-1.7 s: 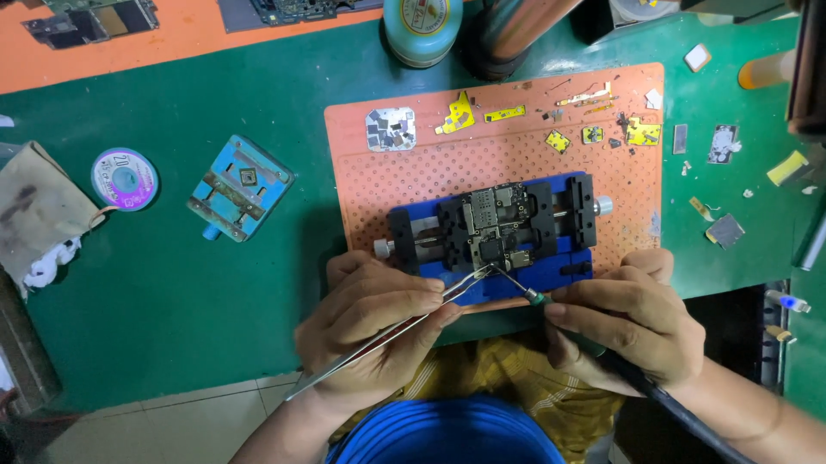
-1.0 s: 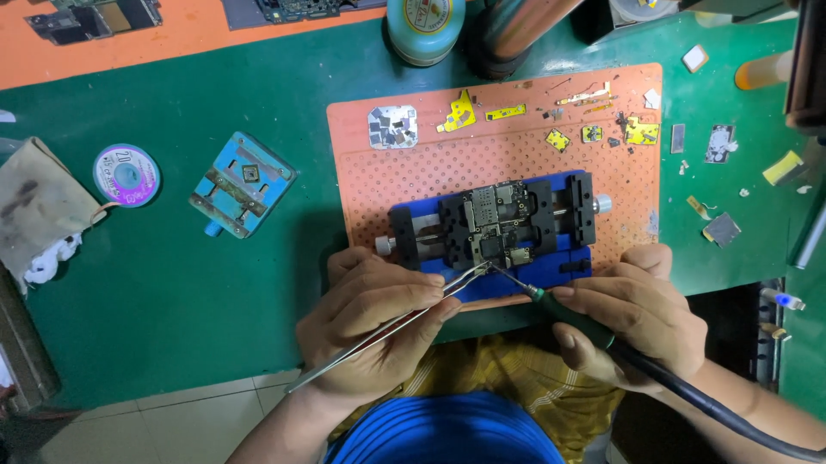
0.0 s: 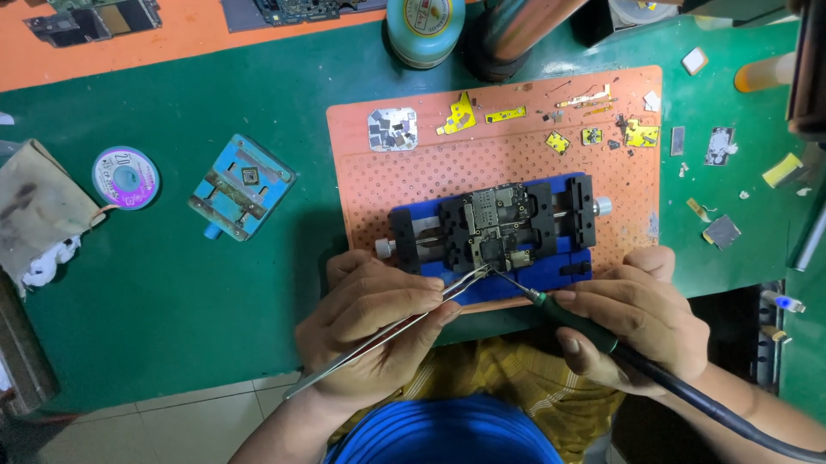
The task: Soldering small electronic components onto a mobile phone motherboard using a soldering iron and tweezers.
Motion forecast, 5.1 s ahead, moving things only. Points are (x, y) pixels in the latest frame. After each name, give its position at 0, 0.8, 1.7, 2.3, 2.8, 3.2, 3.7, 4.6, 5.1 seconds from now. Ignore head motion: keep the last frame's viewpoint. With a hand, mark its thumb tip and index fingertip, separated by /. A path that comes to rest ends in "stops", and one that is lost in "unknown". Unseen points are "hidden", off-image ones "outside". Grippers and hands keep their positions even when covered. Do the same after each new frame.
right hand: (559, 333)/(564, 304) (562, 332)/(570, 300) (565, 327)/(573, 295) (563, 332)/(570, 301) (554, 340)/(559, 320) stops

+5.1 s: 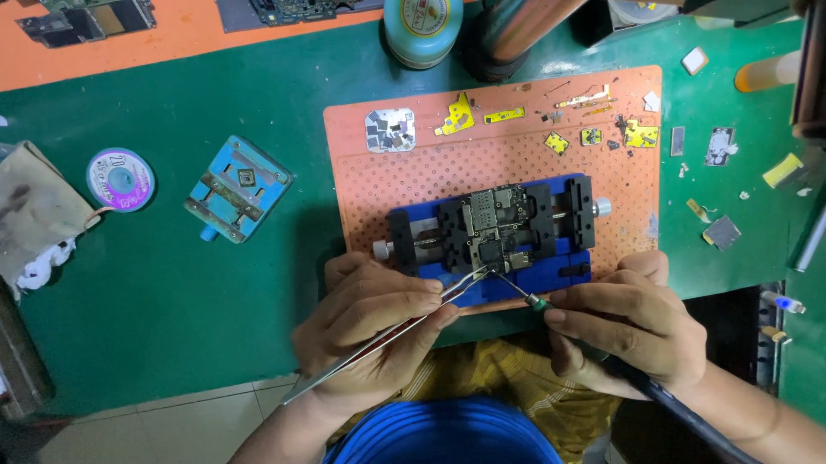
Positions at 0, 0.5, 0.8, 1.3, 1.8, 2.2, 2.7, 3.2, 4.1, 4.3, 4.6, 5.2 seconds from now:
soldering iron with green grip: (603, 357) (604, 354) (606, 358) (606, 355) (607, 353) (608, 352) (610, 354) (606, 354) (606, 353) (602, 352) (607, 355) (618, 347)
right hand: (551, 341)/(553, 321) (550, 333)/(551, 320) (554, 341)/(553, 324) (553, 334)/(550, 318) (555, 337)/(556, 317) (552, 339)/(555, 316) (556, 334)/(555, 320) (553, 334)/(551, 318) (553, 327)/(553, 317) (554, 335)/(553, 316) (550, 339)/(550, 322) (577, 341)/(571, 312)

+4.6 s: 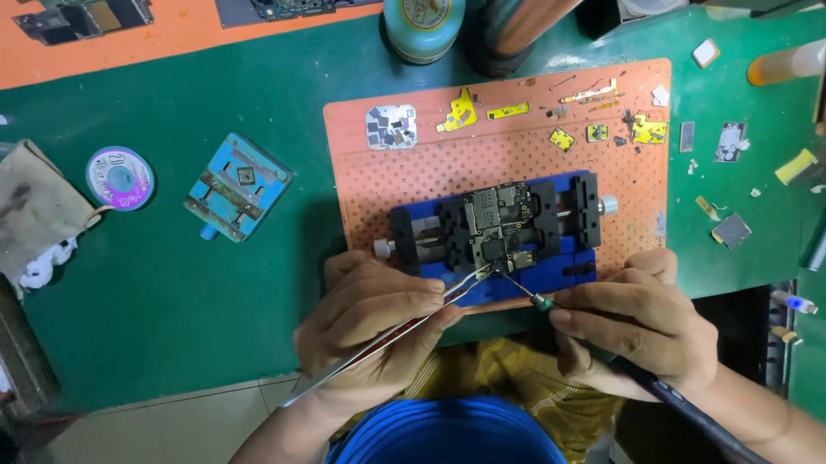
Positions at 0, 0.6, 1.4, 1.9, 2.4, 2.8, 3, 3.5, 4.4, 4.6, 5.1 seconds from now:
metal tweezers: (385, 338) (382, 338) (361, 342) (358, 351) (363, 347) stops
soldering iron with green grip: (610, 357) (622, 349) (626, 350) (617, 348) (614, 346) (616, 345) (614, 343) (613, 347) (611, 346) (608, 347) (599, 359)
left hand: (456, 309)/(431, 305) (453, 313)/(433, 304) (434, 323)/(411, 313) (429, 330)/(413, 326) (436, 321)/(413, 315) (438, 322)/(418, 316) (437, 322)/(416, 317) (437, 324)/(414, 317) (441, 321)/(421, 314) stops
right hand: (552, 340)/(552, 323) (580, 343)/(574, 313) (571, 337)/(581, 319) (563, 332)/(571, 313) (561, 332)/(567, 313) (561, 331)/(566, 310) (560, 333)/(567, 311) (559, 333)/(564, 313) (555, 333)/(562, 313) (553, 335)/(560, 314) (544, 332)/(555, 325)

